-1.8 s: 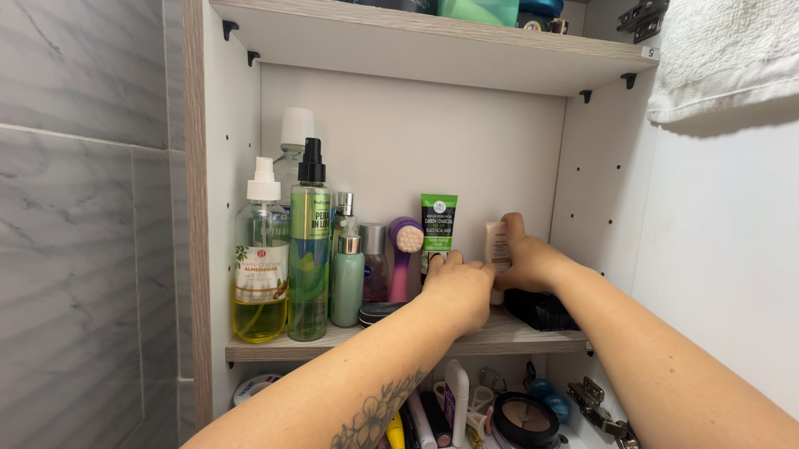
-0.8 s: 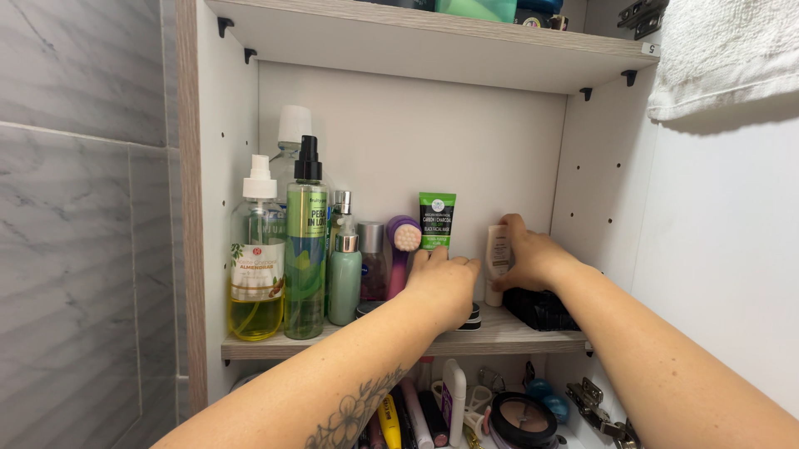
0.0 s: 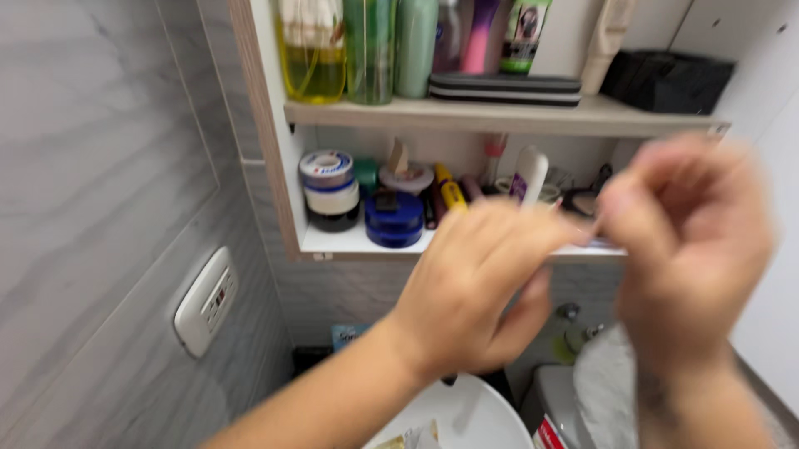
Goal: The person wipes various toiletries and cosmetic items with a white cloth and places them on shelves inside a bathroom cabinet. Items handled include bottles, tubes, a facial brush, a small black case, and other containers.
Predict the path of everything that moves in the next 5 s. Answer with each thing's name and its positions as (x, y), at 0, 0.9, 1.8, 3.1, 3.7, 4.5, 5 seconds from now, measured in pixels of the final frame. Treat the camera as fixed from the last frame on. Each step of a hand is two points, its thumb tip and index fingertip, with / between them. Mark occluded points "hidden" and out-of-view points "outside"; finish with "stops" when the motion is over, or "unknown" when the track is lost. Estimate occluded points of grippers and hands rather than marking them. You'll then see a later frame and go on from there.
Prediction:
orange wedge makeup sponge: hidden hidden (469, 329) (588, 135) (576, 135) (589, 129) (589, 129)
left hand: (524, 281)/(553, 247) outside/(385, 444) (457, 343)/(456, 323) (584, 238)/(589, 193) (564, 255)/(571, 215) (535, 282)/(538, 246) (392, 434)/(401, 422)
right hand: (615, 198)/(648, 190) (423, 443)/(425, 435) (472, 360)/(479, 325) (607, 139)/(583, 132) (590, 131)/(582, 134) (603, 117)/(618, 87) (408, 413)/(412, 400)

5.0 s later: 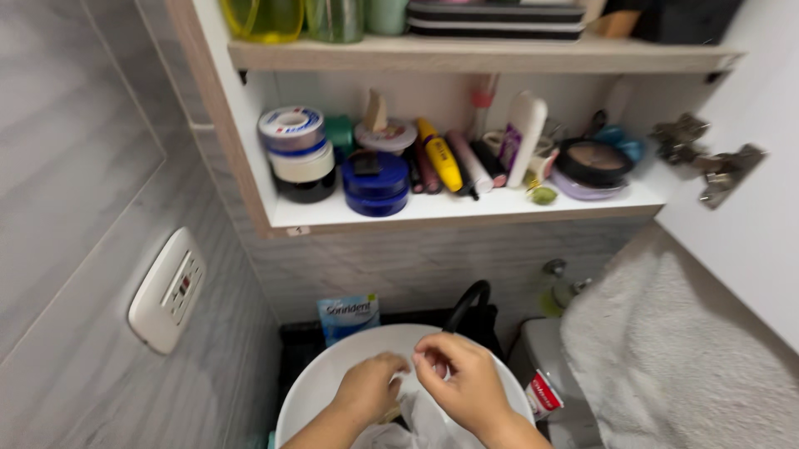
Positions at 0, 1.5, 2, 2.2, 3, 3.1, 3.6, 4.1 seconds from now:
white cloth: (397, 435) (421, 417) (415, 425) (415, 405) (402, 356) (402, 348) (436, 363) (386, 359)
small bottle with pale yellow cap: hidden (394, 392) (375, 387) (371, 367) (395, 324) (402, 319) (472, 306) (387, 348)
left hand: (399, 382)/(407, 369) (384, 420)/(381, 398) (377, 403)/(363, 390) (373, 380)/(373, 373) (370, 352)/(398, 316) (356, 349)/(386, 301) (399, 357)/(394, 328) (387, 329)/(422, 312)
right hand: (416, 362)/(419, 348) outside/(425, 442) (439, 445)/(438, 435) (472, 408)/(460, 384) (397, 369)/(415, 319) (396, 362)/(414, 302) (440, 322)/(454, 285) (399, 346)/(382, 351)

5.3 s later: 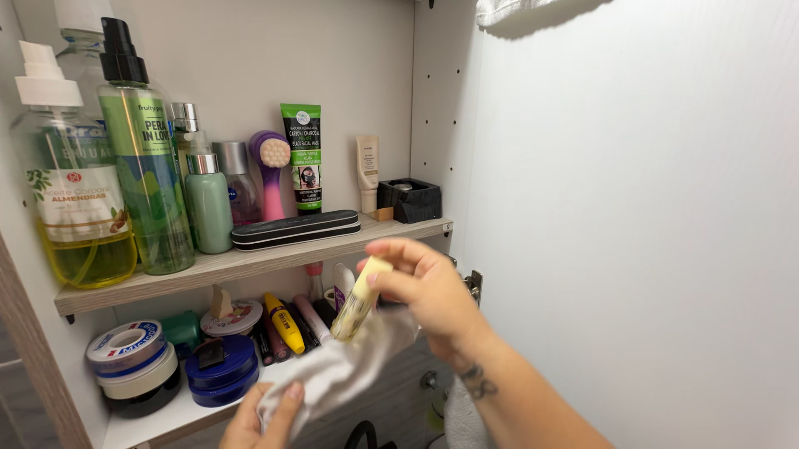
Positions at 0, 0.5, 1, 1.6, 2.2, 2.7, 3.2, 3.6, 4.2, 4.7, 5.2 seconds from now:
white cloth: (327, 372) hidden hidden hidden hidden hidden hidden outside outside outside outside
small bottle with pale yellow cap: (360, 299) (356, 123) (327, 175) (329, 183) stops
left hand: (298, 386)/(293, 384) (329, 410)/(317, 404) unknown
right hand: (372, 274)/(366, 251) (366, 101)/(368, 80) (329, 159)/(327, 136) (326, 172)/(327, 154) (334, 172)/(336, 157) (331, 170)/(338, 156) (329, 168)/(341, 149) (384, 195)/(386, 199) outside outside outside

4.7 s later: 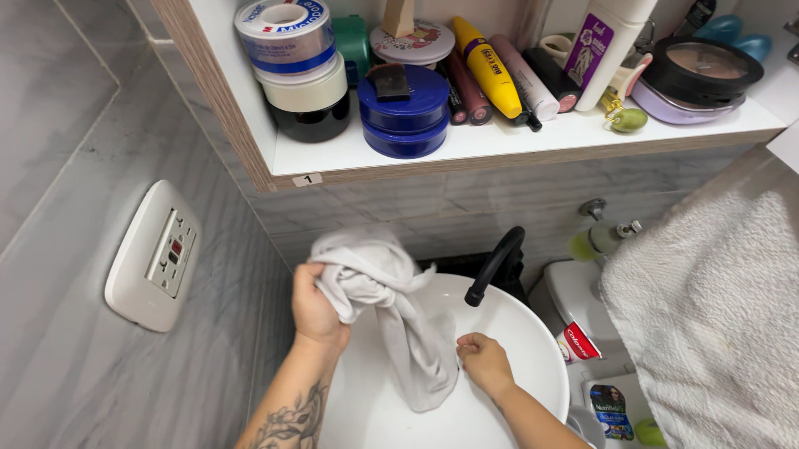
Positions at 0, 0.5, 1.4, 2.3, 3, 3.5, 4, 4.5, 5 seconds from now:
white cloth: (385, 299) (384, 328) (436, 362) (397, 427) stops
blue lipstick with clear cap: hidden hidden hidden (441, 325) hidden hidden outside outside outside
left hand: (318, 262)/(342, 251) (342, 277)/(356, 263) (445, 360)/(436, 321) (440, 324)/(433, 282) unknown
right hand: (459, 349)/(459, 345) (444, 380)/(451, 354) (439, 335)/(432, 328) (471, 325)/(459, 323) unknown

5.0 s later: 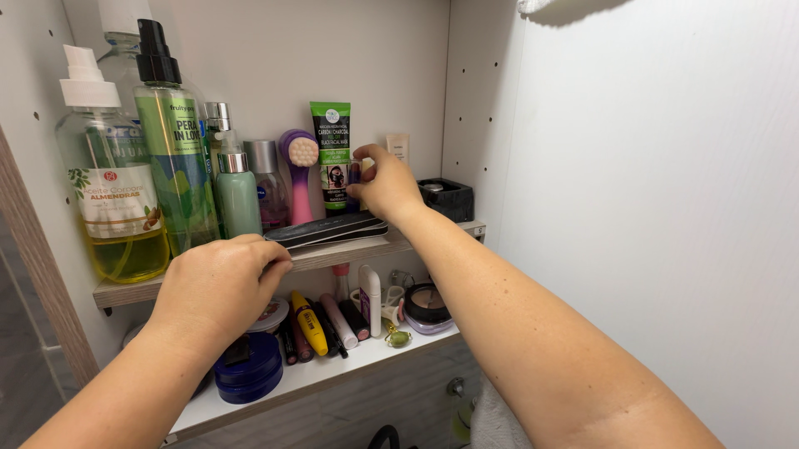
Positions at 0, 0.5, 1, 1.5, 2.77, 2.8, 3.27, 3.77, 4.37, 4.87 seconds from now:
blue lipstick with clear cap: (355, 185) (353, 185) (351, 185) (345, 198) stops
left hand: (282, 268)/(281, 260) (284, 262)/(276, 255) (283, 263)/(273, 249) (277, 253)/(270, 228) (299, 317)/(294, 284) (305, 334)/(302, 302) outside outside outside outside
right hand: (349, 194)/(357, 156) (349, 207)/(356, 169) (348, 205)/(358, 167) (373, 232)/(366, 184) (352, 268)/(354, 215) (350, 290)/(351, 236) outside outside outside outside

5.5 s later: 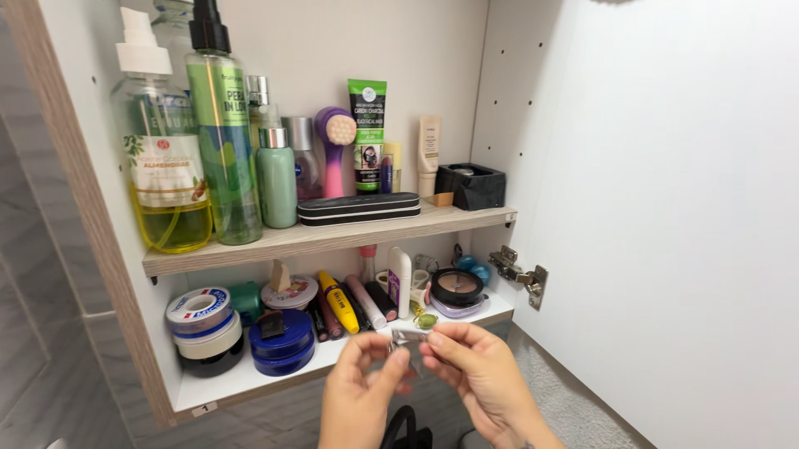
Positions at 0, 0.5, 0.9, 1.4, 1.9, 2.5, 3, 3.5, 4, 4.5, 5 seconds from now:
silver nail clipper: (416, 334) (457, 225) (444, 209) (430, 211) (419, 201) (425, 208) stops
silver nail clipper: (395, 344) (424, 267) (424, 276) (415, 282) (407, 284) (401, 279) (390, 245) (439, 184) (422, 202) stops
left hand: (399, 357)/(391, 341) (423, 256)/(410, 246) (425, 263)/(418, 253) (417, 272)/(411, 260) (411, 275)/(403, 262) (400, 272)/(395, 257) (391, 251)/(379, 235) (400, 273)/(389, 248) (399, 278)/(388, 250) (394, 285)/(385, 256) (361, 316)/(352, 284)
right hand: (439, 340)/(434, 338) (470, 243)/(465, 234) (456, 211)/(455, 207) (437, 209)/(438, 207) (427, 207)/(431, 195) (424, 196)/(430, 191) (413, 255)/(408, 241) (447, 190)/(451, 183) (437, 207)/(432, 200) (438, 207)/(423, 201) (452, 197)/(450, 175)

